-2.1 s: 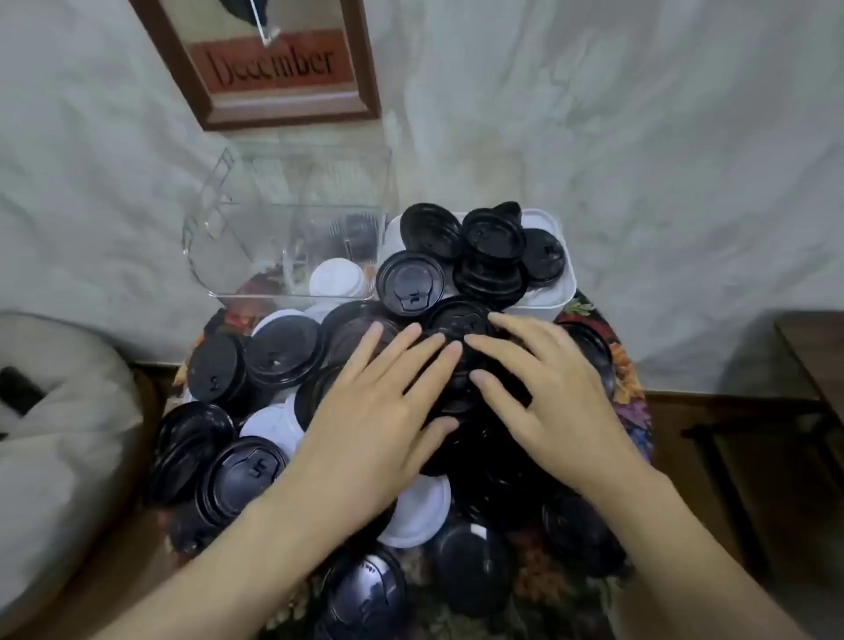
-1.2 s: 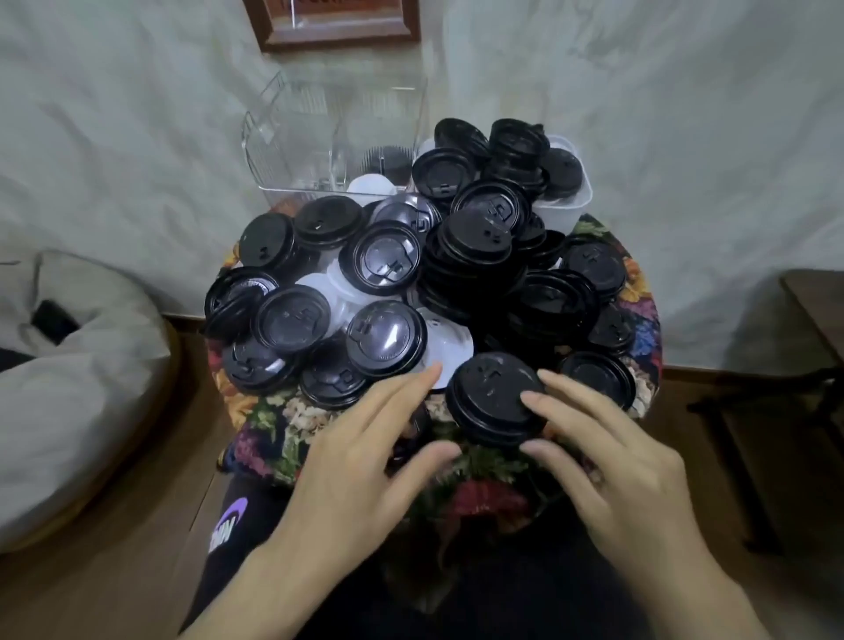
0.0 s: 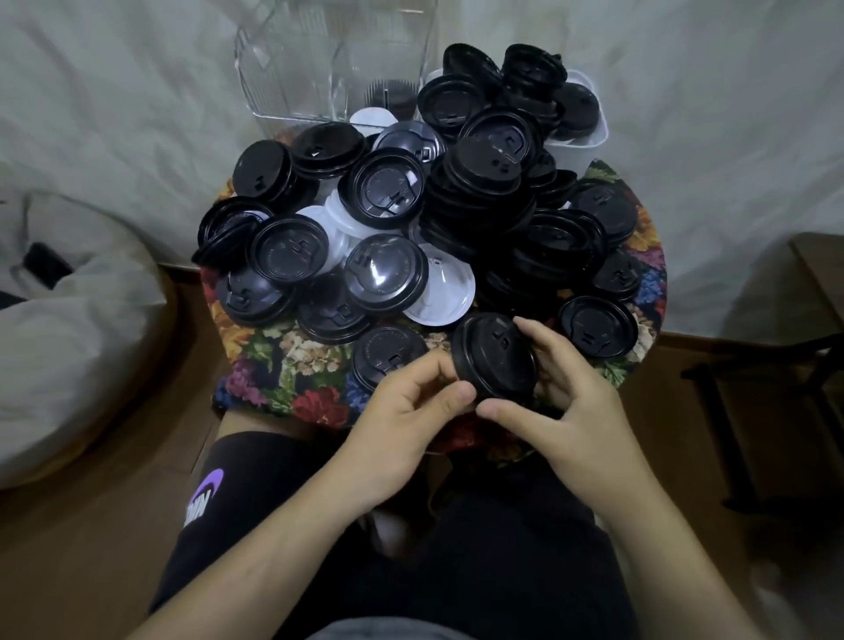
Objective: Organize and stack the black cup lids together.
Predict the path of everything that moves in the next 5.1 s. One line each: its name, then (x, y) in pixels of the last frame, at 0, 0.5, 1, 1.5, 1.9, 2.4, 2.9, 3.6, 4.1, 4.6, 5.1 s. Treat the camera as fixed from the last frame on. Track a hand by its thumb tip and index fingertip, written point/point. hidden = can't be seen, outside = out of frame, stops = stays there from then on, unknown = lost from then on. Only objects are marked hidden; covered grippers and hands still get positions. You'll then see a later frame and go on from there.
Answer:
black cup lid: (494, 358) (502, 364) (514, 376) (540, 329) (518, 387) (438, 374) (401, 375) (402, 373) (404, 373) (414, 366) (414, 366)
left hand: (469, 381)/(465, 397) (482, 380)/(508, 374) (504, 395)/(485, 419) (489, 344)/(498, 356) (480, 407)/(490, 421) (382, 382)/(377, 350) (368, 398)/(363, 340) (387, 397)/(385, 328) (398, 411)/(385, 332) (415, 404)/(395, 328) (421, 393)/(392, 323)
right hand: (476, 411)/(503, 322) (487, 425)/(508, 345) (492, 437)/(503, 323) (527, 394)/(546, 263) (484, 442)/(495, 323) (400, 418)/(432, 317) (378, 418)/(401, 323) (396, 411)/(404, 328) (411, 399)/(410, 331) (487, 377)/(496, 348) (479, 369)/(487, 339)

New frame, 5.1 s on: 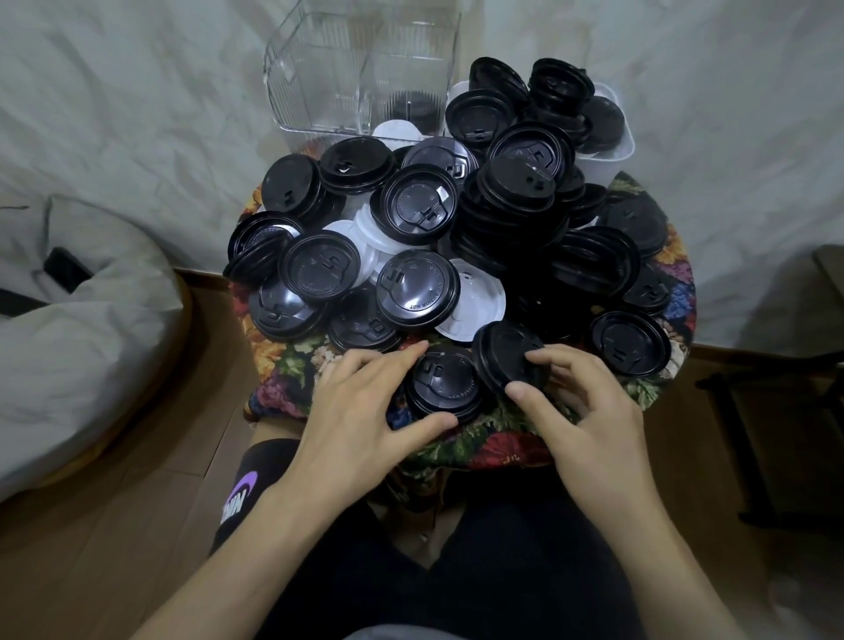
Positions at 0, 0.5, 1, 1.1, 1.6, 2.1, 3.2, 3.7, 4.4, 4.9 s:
black cup lid: (509, 358) (447, 375) (445, 374) (445, 375) (462, 377) (486, 372) (479, 378) hidden hidden hidden
black cup lid: (629, 343) (629, 343) (629, 343) (629, 343) (629, 343) (629, 343) (537, 347) (497, 367) (484, 371) (481, 372)
left hand: (453, 412)/(421, 338) (432, 412)/(417, 334) (427, 400)/(414, 337) (426, 399)/(413, 338) (455, 414)/(429, 333) (489, 406)/(467, 328) (491, 415)/(465, 332) (490, 419)/(465, 328) (481, 408)/(461, 329) (487, 421)/(466, 327)
right hand: (512, 389)/(521, 358) (449, 409)/(452, 346) (443, 411)/(445, 346) (443, 413)/(445, 348) (468, 410)/(473, 350) (494, 404)/(498, 345) (586, 349)/(569, 338) (499, 386)/(515, 324) (498, 403)/(500, 327) (491, 410)/(502, 330)

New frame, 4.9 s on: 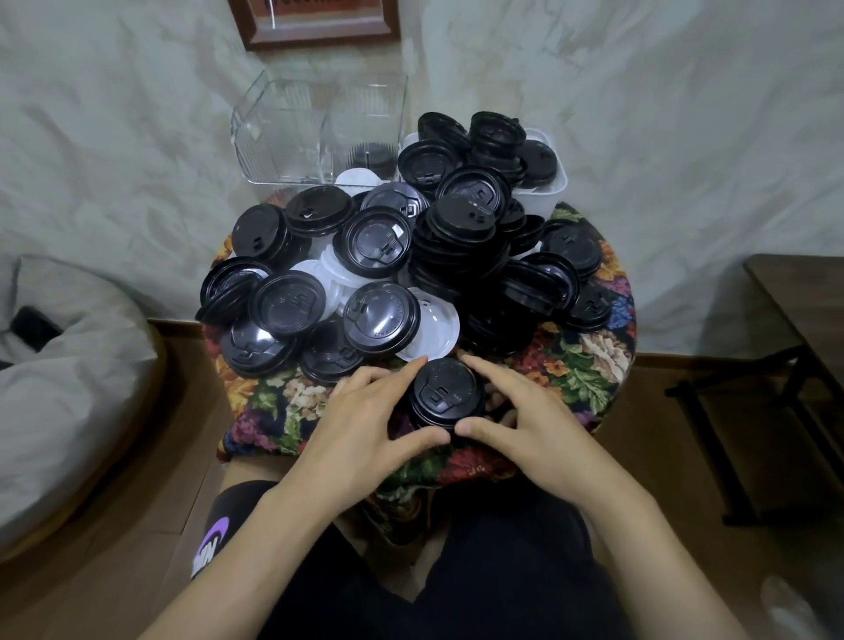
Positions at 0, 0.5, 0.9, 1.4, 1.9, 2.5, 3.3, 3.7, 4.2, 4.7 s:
black cup lid: (588, 305) (588, 305) (599, 304) (597, 321) (580, 343) (571, 339) stops
black cup lid: (549, 278) (549, 278) (549, 278) (549, 278) (549, 278) (540, 273) (532, 295) (476, 370) (471, 370) (460, 382)
left hand: (449, 434)/(427, 349) (464, 418)/(441, 344) (461, 415)/(433, 345) (463, 413)/(434, 347) (461, 423)/(436, 351) (463, 419)/(435, 351) (462, 419)/(432, 351) (461, 426)/(433, 352) (458, 423)/(435, 347) (444, 405)/(436, 346)
right hand: (454, 424)/(459, 349) (487, 401)/(483, 358) (576, 325)/(583, 306) (580, 341)/(599, 331) (563, 364)/(591, 321) (550, 292)/(552, 274) (561, 301)/(560, 278) (502, 359)/(490, 331) (469, 400)/(478, 326) (460, 418)/(468, 340)

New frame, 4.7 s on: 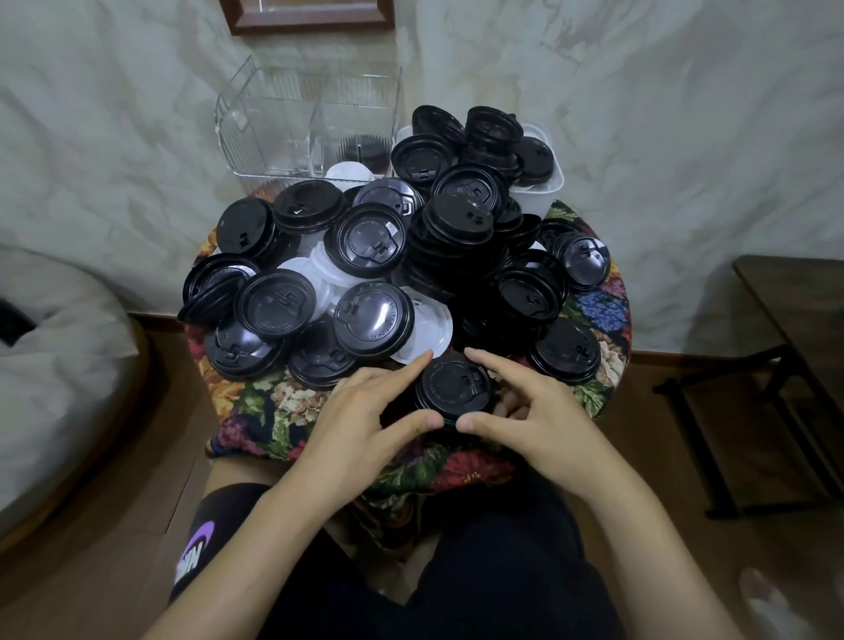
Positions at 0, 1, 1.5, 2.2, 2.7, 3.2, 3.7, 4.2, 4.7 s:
black cup lid: (525, 296) (525, 296) (525, 296) (527, 301) (533, 308) (477, 347) (463, 372) (459, 378) (460, 379)
left hand: (439, 413)/(431, 350) (459, 418)/(433, 340) (469, 413)/(437, 344) (462, 411)/(434, 343) (462, 412)/(434, 344) (464, 412)/(434, 345) (463, 419)/(434, 331) (460, 411)/(430, 341) (460, 416)/(431, 344)
right hand: (455, 425)/(464, 345) (472, 411)/(473, 349) (472, 410)/(475, 345) (533, 321)/(533, 311) (535, 324)/(545, 319) (513, 344)/(504, 317) (494, 358)/(483, 339) (468, 388)/(473, 339) (473, 405)/(476, 343)

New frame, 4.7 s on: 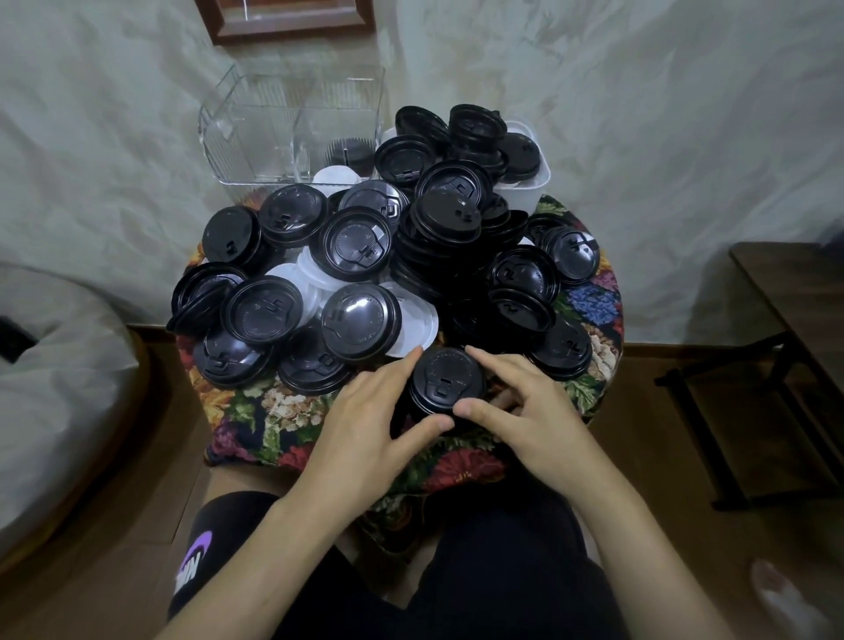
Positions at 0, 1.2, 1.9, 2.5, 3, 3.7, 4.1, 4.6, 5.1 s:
black cup lid: (520, 311) (467, 351) (451, 370) (444, 374) stops
left hand: (448, 415)/(419, 344) (447, 413)/(414, 341) (444, 412)/(416, 341) (446, 422)/(418, 343) (445, 424)/(425, 347) (444, 422)/(427, 347) (442, 422)/(423, 348) (445, 423)/(408, 325) (438, 406)/(424, 337)
right hand: (460, 404)/(463, 342) (501, 362)/(494, 317) (463, 396)/(467, 330) (441, 402)/(450, 345) (441, 405)/(447, 343) (437, 405)/(427, 337) (439, 408)/(431, 340) (435, 413)/(446, 334) (441, 408)/(454, 331)

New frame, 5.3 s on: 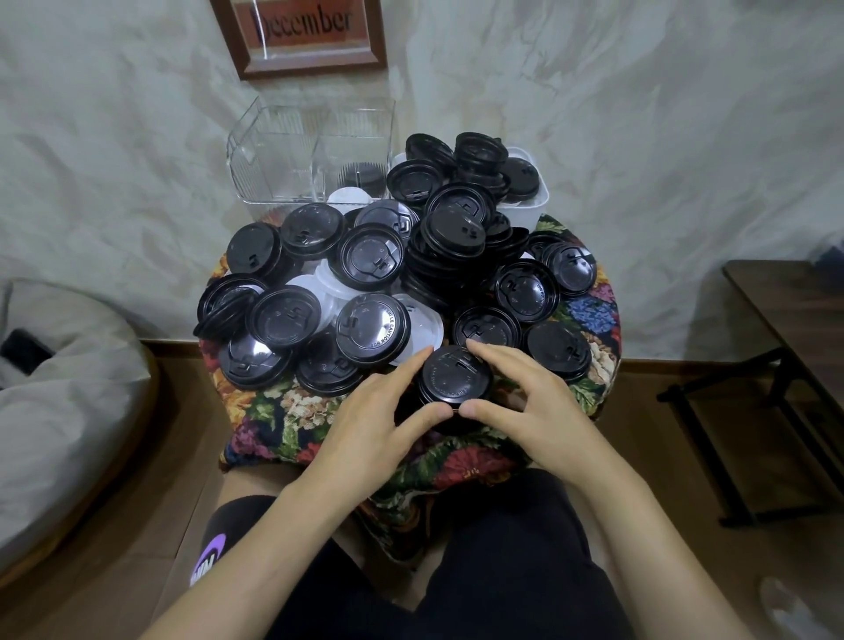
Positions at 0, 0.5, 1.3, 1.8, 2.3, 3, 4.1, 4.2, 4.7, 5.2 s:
black cup lid: hidden hidden hidden (579, 306) (576, 296) (463, 349) (457, 359) stops
left hand: (451, 405)/(442, 344) (470, 408)/(443, 345) (476, 403)/(452, 337) (472, 404)/(444, 339) (472, 403)/(444, 341) (472, 404)/(448, 333) (468, 406)/(436, 330) (468, 406)/(439, 330) (466, 406)/(443, 336) (463, 406)/(430, 321)
right hand: (459, 405)/(463, 337) (502, 357)/(489, 321) (559, 266)/(576, 250) (594, 288)/(596, 280) (562, 317)/(584, 276) (463, 372)/(476, 301) (457, 389)/(462, 318) stops

